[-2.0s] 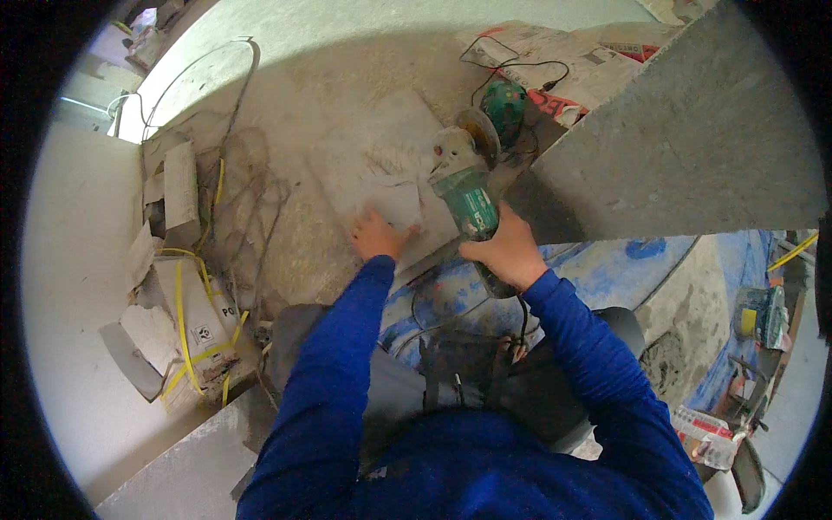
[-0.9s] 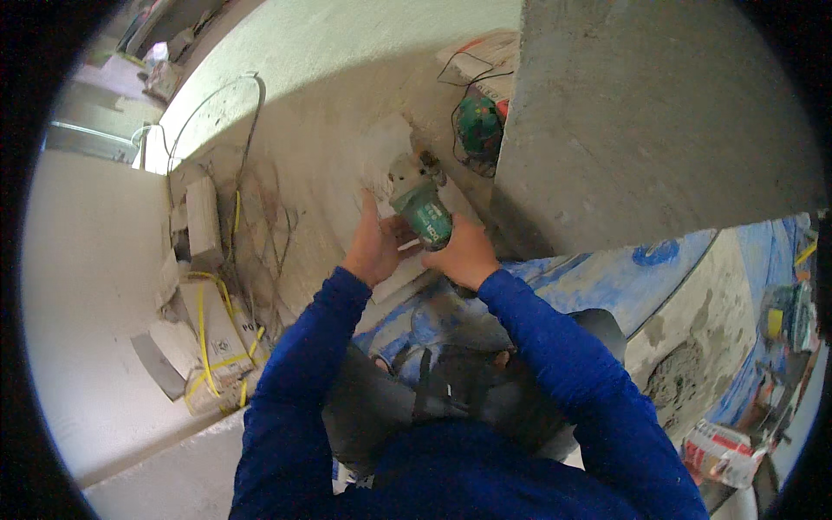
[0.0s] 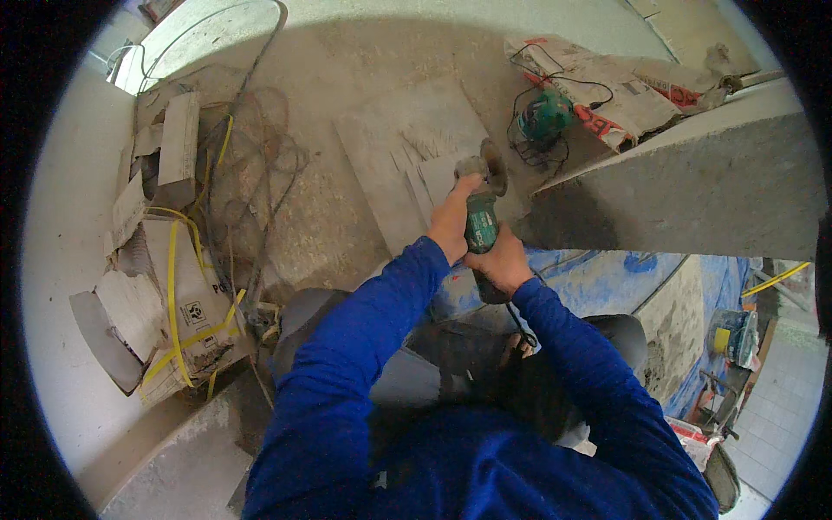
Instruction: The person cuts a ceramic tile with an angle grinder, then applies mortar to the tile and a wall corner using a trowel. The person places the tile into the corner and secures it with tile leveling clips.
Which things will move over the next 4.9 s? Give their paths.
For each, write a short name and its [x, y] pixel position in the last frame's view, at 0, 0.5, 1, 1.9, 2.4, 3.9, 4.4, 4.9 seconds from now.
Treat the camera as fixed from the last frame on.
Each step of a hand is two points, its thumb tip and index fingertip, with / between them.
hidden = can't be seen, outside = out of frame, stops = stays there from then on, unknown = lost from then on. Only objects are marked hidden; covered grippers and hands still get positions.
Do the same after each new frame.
green angle grinder: [481, 218] [491, 201] [415, 190] [392, 181] [396, 181] [398, 183] [399, 186] [402, 192]
left hand: [477, 181]/[484, 187] [427, 229]/[409, 212] [397, 212]/[389, 186] [391, 216]/[387, 191] [390, 219]/[389, 195] [396, 218]/[393, 189] [391, 219]/[386, 189] [398, 222]/[391, 188]
right hand: [463, 259]/[492, 231] [478, 231]/[500, 209] [408, 225]/[434, 200] [379, 216]/[409, 193] [385, 216]/[415, 191] [389, 219]/[415, 199] [391, 223]/[417, 202] [392, 231]/[416, 209]

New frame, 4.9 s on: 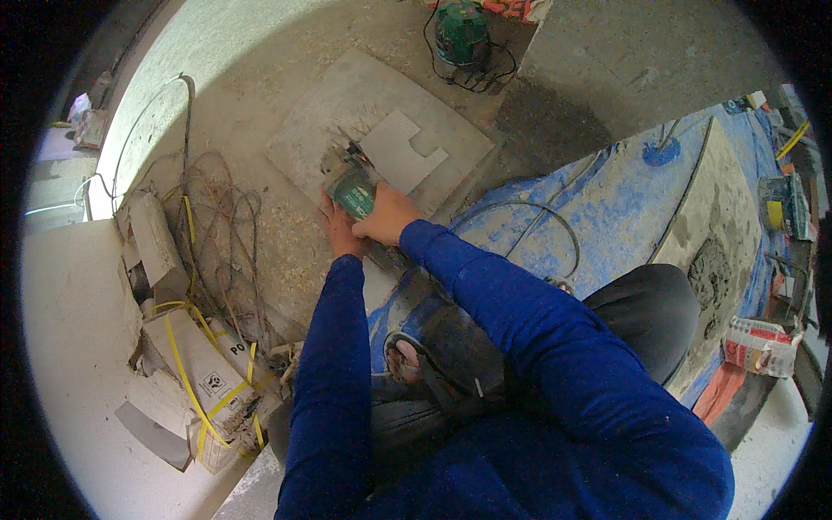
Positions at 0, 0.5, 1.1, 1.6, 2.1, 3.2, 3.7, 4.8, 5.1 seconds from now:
green angle grinder: [352, 188] [356, 192] [341, 191] [353, 195] [355, 195] [361, 196] [358, 197] [366, 203] [369, 205]
narrow grey tile strip: hidden hidden [360, 173] hidden hidden hidden hidden [343, 157] [346, 157]
left hand: [374, 217]/[351, 186] [367, 212]/[349, 186] [338, 199]/[338, 175] [358, 232]/[353, 205] [351, 230]/[323, 194] [356, 232]/[324, 194] [322, 181]/[323, 157] [325, 178]/[339, 154] [337, 171]/[340, 156]
right hand: [357, 232]/[378, 197] [361, 235]/[383, 199] [353, 241]/[375, 195] [362, 239]/[382, 200] [362, 236]/[386, 199] [366, 239]/[391, 199] [367, 242]/[389, 203] [373, 244]/[395, 207] [375, 248]/[398, 210]

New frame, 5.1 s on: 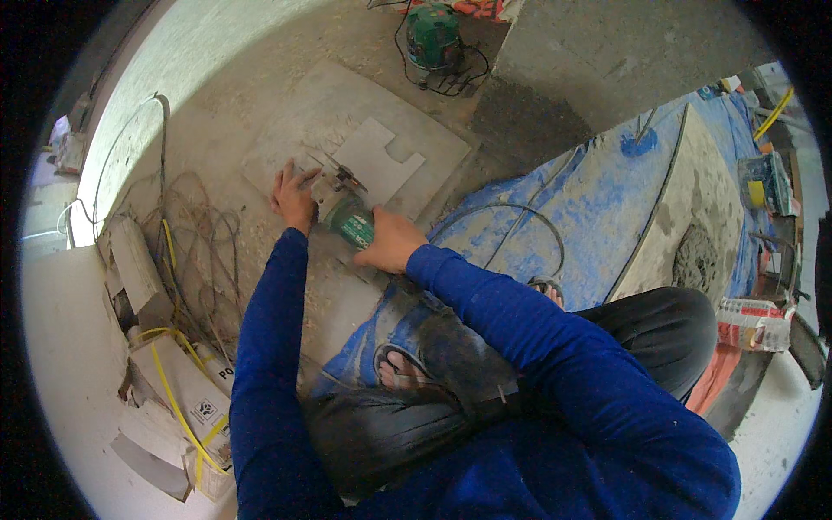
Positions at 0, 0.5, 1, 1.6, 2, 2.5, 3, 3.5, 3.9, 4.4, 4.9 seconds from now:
green angle grinder: [348, 217] [355, 222] [362, 224] [369, 228] [374, 230] [382, 235] [391, 240] [382, 228] [355, 210] [325, 197] [318, 189]
narrow grey tile strip: [322, 170] [326, 171] [332, 172] [339, 174] [340, 174] [343, 176] [347, 175] [345, 172] hidden hidden hidden
left hand: [314, 185]/[316, 169] [315, 185]/[319, 175] [322, 180]/[318, 171] [328, 175]/[321, 169] [328, 174]/[320, 168] [327, 173]/[322, 167] [330, 171]/[323, 166] [331, 171]/[326, 166] [325, 183]/[321, 171] [367, 271]/[362, 247] [374, 265]/[366, 244]
right hand: [357, 261]/[377, 221] [366, 264]/[384, 225] [372, 269]/[390, 225] [381, 271]/[398, 225] [386, 272]/[402, 227] [394, 278]/[409, 227] [404, 281]/[417, 234] [392, 269]/[407, 223] [367, 251]/[383, 205] [338, 239]/[354, 201] [329, 232]/[349, 196]

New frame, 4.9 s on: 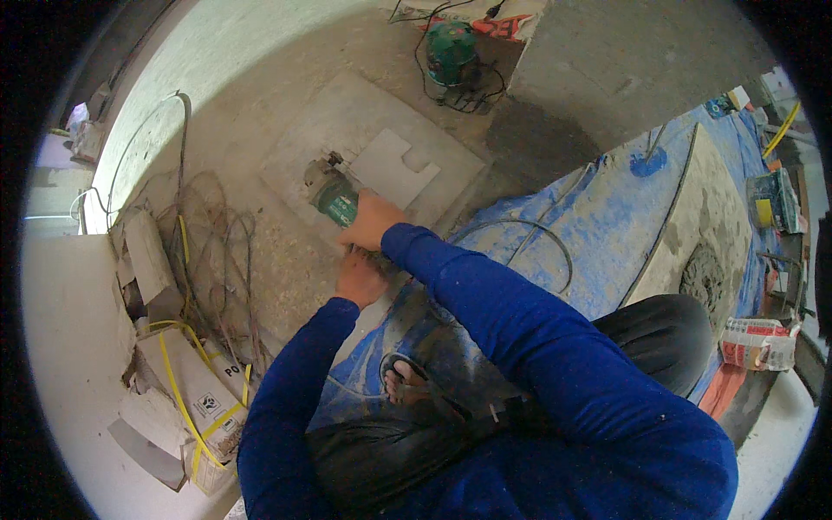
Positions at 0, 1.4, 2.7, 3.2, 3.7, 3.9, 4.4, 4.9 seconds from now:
green angle grinder: [335, 196] [336, 195] [341, 207] [359, 213] [346, 201] [348, 203] [359, 212] [361, 214]
left hand: [385, 274]/[379, 253] [395, 265]/[388, 244] [397, 288]/[377, 260] [397, 277]/[387, 241] [404, 279]/[384, 249] [403, 280]/[383, 249] [399, 278]/[389, 240] [399, 279]/[388, 238]
right hand: [344, 239]/[365, 206] [343, 238]/[364, 203] [350, 248]/[369, 213] [372, 254]/[386, 218] [356, 243]/[374, 211] [356, 243]/[374, 210] [372, 255]/[388, 218] [375, 257]/[391, 221]

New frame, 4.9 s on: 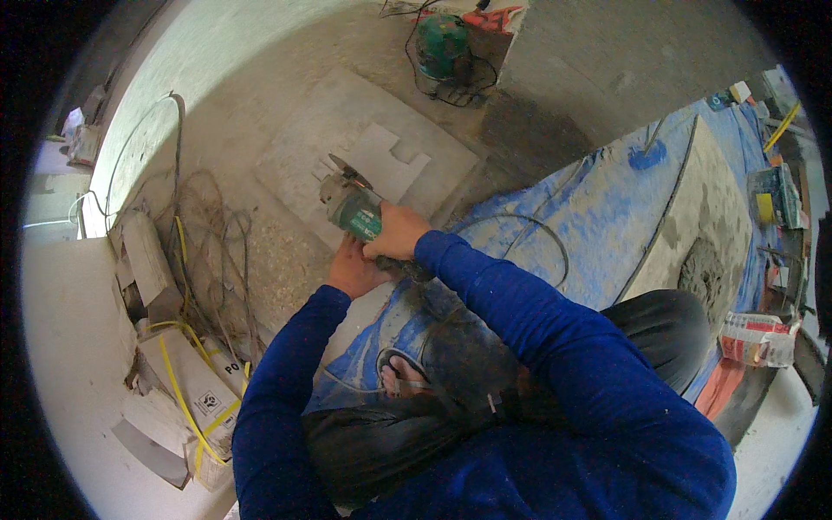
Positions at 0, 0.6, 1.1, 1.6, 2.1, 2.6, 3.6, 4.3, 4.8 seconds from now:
green angle grinder: [355, 211] [361, 217] [366, 220] [373, 226] [383, 236] [376, 235] [388, 236] [393, 235] [397, 237]
narrow grey tile strip: hidden [324, 175] [325, 175] [327, 176] [341, 183] [347, 186] [354, 183] stops
left hand: [394, 275]/[383, 234] [396, 276]/[386, 234] [393, 273]/[384, 233] [388, 271]/[380, 235] [322, 185]/[315, 179] [333, 180]/[326, 175] [338, 178]/[330, 174] stops
right hand: [369, 254]/[385, 217] [376, 259]/[391, 223] [382, 263]/[396, 226] [388, 268]/[401, 228] [394, 277]/[408, 234] [393, 279]/[405, 236] [402, 275]/[417, 229] stops

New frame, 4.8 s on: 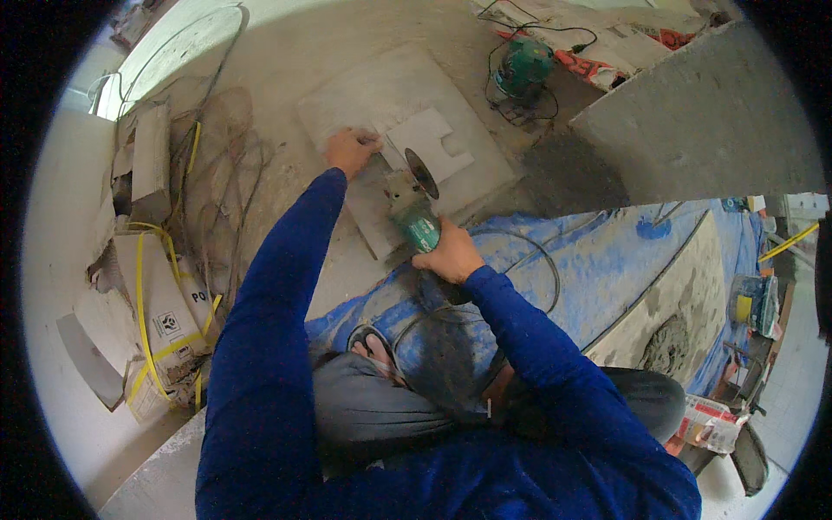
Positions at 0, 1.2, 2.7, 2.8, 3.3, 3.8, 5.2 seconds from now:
green angle grinder: [416, 220] [417, 220] [384, 183] [385, 183] [386, 187] [418, 194] [425, 194]
narrow grey tile strip: [391, 155] [393, 156] hidden hidden hidden [381, 149] [384, 193]
left hand: [379, 145]/[370, 138] [379, 144]/[370, 136] [355, 149]/[365, 139] [355, 149]/[364, 139] [355, 148]/[368, 138] [373, 147]/[369, 141] [383, 231]/[367, 177]
right hand: [415, 261]/[440, 222] [416, 261]/[441, 223] [386, 228]/[409, 197] [387, 229]/[409, 198] [385, 228]/[412, 200] [410, 236]/[440, 203] [415, 237]/[447, 205]

